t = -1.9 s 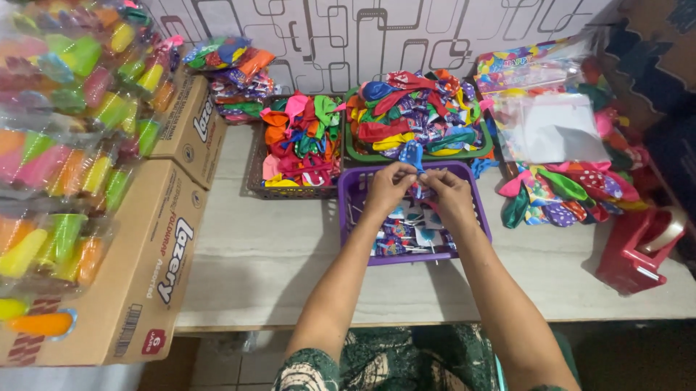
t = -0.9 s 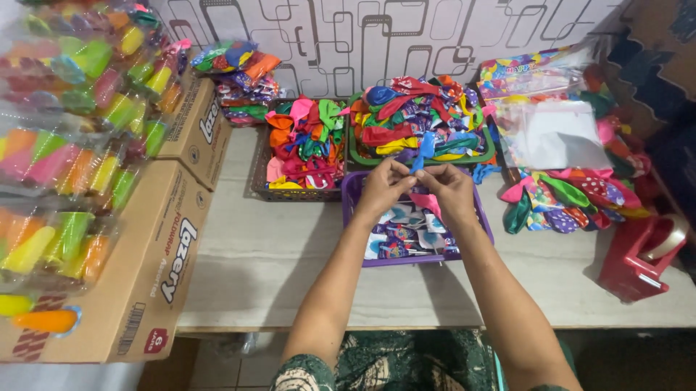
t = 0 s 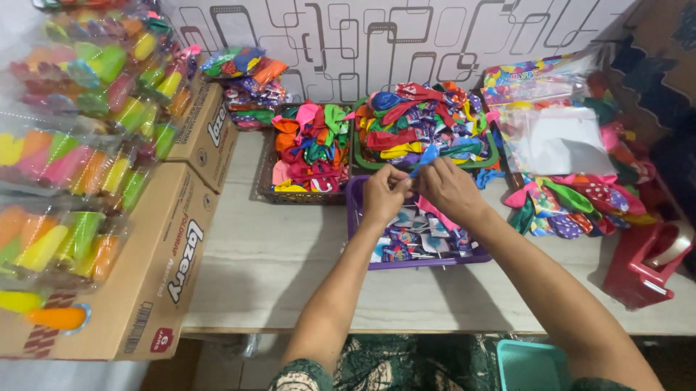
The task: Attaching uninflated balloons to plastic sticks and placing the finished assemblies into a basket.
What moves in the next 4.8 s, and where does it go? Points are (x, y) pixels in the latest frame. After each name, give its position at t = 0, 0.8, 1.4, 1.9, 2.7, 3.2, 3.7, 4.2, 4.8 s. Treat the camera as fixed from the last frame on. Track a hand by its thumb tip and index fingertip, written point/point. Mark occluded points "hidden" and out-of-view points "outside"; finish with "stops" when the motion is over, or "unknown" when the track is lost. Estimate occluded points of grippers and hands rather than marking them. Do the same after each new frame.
blue polka-dot balloon on stick: (425, 160) (403, 171) (404, 170) (414, 109) (396, 108) stops
dark green printed balloon: hidden hidden hidden hidden hidden hidden hidden (385, 164) (396, 186)
left hand: (409, 182)/(409, 178) (397, 148)/(388, 141) (396, 153)/(389, 145) (397, 110)/(398, 100) (408, 129)/(405, 101) (347, 147)/(353, 134) (333, 136)/(333, 130) (373, 159)/(377, 150) (401, 205)/(405, 182)
right hand: (421, 177)/(426, 175) (406, 197)/(408, 188) (422, 183)/(428, 171) (447, 102)/(451, 95) (423, 118)/(425, 95) (410, 151)/(402, 142) (412, 168)/(405, 161) (410, 205)/(408, 200) (413, 202)/(416, 198)

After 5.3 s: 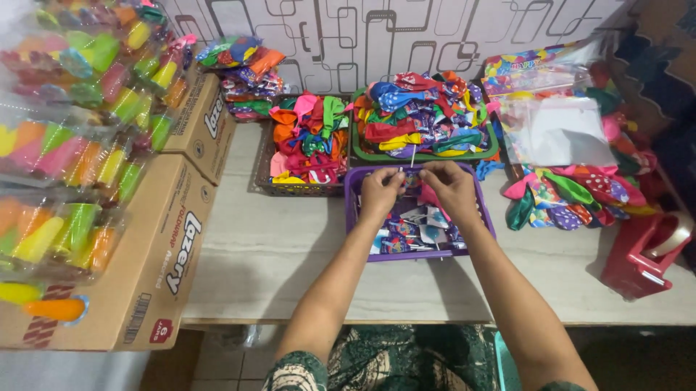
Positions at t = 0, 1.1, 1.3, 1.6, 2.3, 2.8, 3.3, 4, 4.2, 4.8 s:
dark green printed balloon: hidden (406, 177) (400, 174) (397, 183) (409, 191) (415, 189) (415, 176) (426, 169) (432, 167) (427, 157)
white stick with printed tag: (411, 168) (425, 172) (420, 184) (415, 205) (416, 213) (422, 210) (421, 197) (427, 194) (429, 195) (418, 195)
left hand: (402, 174)/(399, 170) (398, 175)/(398, 168) (399, 181)/(395, 166) (395, 183)/(391, 172) (416, 208)/(397, 176) (420, 208)/(402, 177) (414, 195)/(396, 165) (420, 187)/(423, 185) (419, 187)/(423, 188) (406, 189)/(405, 178)
right hand: (419, 172)/(423, 164) (419, 179)/(420, 174) (420, 194)/(422, 187) (417, 216)/(420, 210) (418, 224)/(422, 215) (420, 220)/(430, 201) (421, 201)/(424, 192) (430, 196)/(431, 196) (434, 192)/(435, 192) (425, 189)/(427, 187)

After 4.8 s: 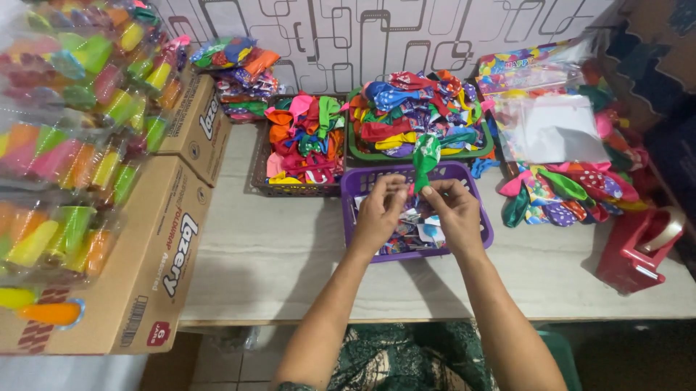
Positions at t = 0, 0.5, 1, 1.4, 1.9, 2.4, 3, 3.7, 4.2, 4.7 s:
dark green printed balloon: (425, 157) (414, 165) (403, 167) (388, 163) (381, 191) (409, 140) (402, 102) (390, 116) stops
white stick with printed tag: (416, 195) (409, 199) (403, 198) (402, 200) (404, 208) (438, 145) (426, 102) hidden hidden (422, 112)
left hand: (404, 190)/(404, 179) (407, 201)/(405, 186) (394, 197)/(395, 187) (398, 194)/(394, 186) (357, 151)/(373, 168) (393, 142)/(394, 131) (389, 114)/(386, 92) (402, 120)/(399, 97) (396, 110)/(398, 87) (372, 142)/(376, 133)
right hand: (424, 189)/(425, 188) (414, 193)/(412, 189) (409, 193)/(414, 195) (404, 203)/(407, 189) (397, 209)/(397, 197) (439, 147)/(447, 139) (429, 107)/(435, 99) (415, 107)/(412, 91) (420, 104)/(418, 84) (424, 130)/(418, 126)

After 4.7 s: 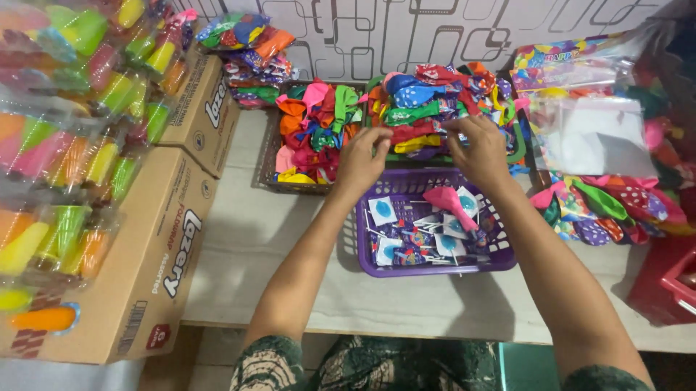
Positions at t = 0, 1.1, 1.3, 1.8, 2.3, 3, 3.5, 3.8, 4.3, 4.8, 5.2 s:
light green balloon: (345, 99) (345, 99) (345, 99) (345, 99) (345, 99) (345, 99) (345, 99) (343, 104) (390, 155) (420, 181) (429, 187)
white stick with printed tag: hidden (451, 191) (436, 188) (427, 185) (429, 186) (411, 182) (412, 168) (411, 171) (420, 195) (436, 216) (443, 214)
left hand: (388, 144)/(393, 134) (433, 201)/(432, 185) (422, 195)/(422, 187) (417, 192)/(419, 187) (420, 190)/(426, 185) (402, 190)/(398, 186) (339, 133)/(341, 124) (345, 131)/(341, 125) (386, 158)/(387, 147) (429, 193)/(419, 165) (435, 199)/(422, 166)
right hand: (447, 133)/(441, 128) (450, 188)/(448, 186) (449, 189)/(458, 180) (426, 198)/(434, 183) (426, 194)/(429, 184) (409, 188)/(408, 183) (409, 176)/(410, 172) (408, 178)/(409, 173) (421, 202)/(422, 198) (439, 225)/(440, 223) (443, 224)/(444, 221)

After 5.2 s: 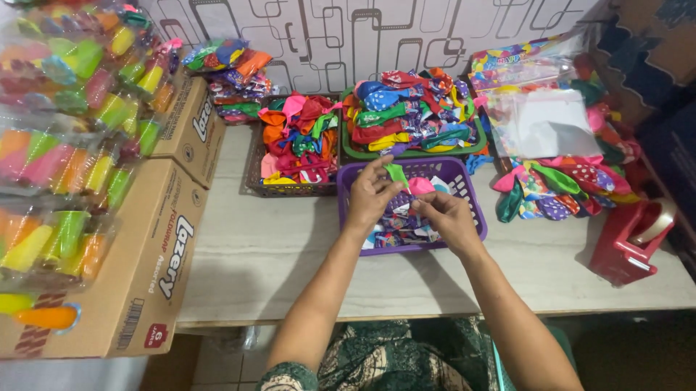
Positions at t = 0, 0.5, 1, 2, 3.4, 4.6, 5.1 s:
light green balloon: (397, 174) (400, 177) (400, 177) (398, 169) (393, 167) (367, 183) (390, 195)
white stick with printed tag: (411, 197) (410, 199) (411, 200) (409, 196) (399, 200) (398, 207) (411, 204)
left hand: (402, 184)/(389, 156) (406, 192)/(393, 162) (409, 197)/(389, 158) (389, 185)/(376, 178) (393, 202)/(390, 190) (383, 179)/(381, 173) (348, 158)/(365, 171)
right hand: (412, 204)/(412, 203) (410, 210)/(412, 198) (409, 208)/(410, 189) (409, 202)/(411, 191) (410, 192)/(410, 186) (396, 205)/(398, 198) (408, 197)/(408, 189)

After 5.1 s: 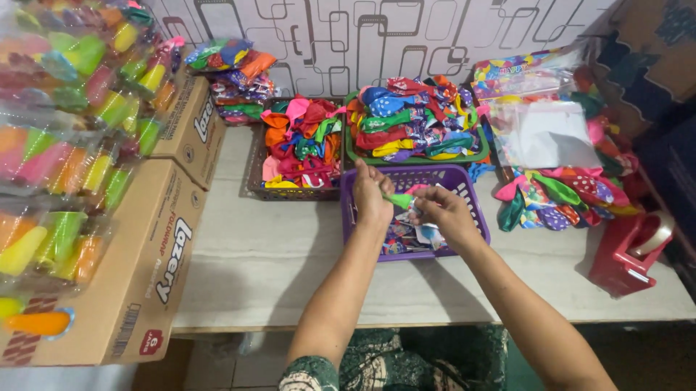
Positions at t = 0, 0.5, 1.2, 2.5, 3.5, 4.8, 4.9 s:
light green balloon: (398, 200) (410, 120) (384, 101) stops
pink balloon on stick: (419, 191) (419, 191) (419, 191) (419, 191) (419, 188) (410, 162) (416, 141)
white stick with printed tag: (418, 210) (440, 125) hidden hidden hidden hidden hidden
left hand: (355, 161)/(372, 175) (398, 124)/(401, 112) (405, 105)/(403, 89) (335, 156)/(340, 146) (393, 195)/(401, 186) (403, 172)/(405, 154) (404, 146)/(405, 130)
right hand: (415, 202)/(414, 194) (441, 124)/(442, 116) (412, 99)/(412, 85) (413, 166)/(408, 157) (430, 203)/(427, 189) (440, 170)/(443, 151) (446, 145)/(447, 128)

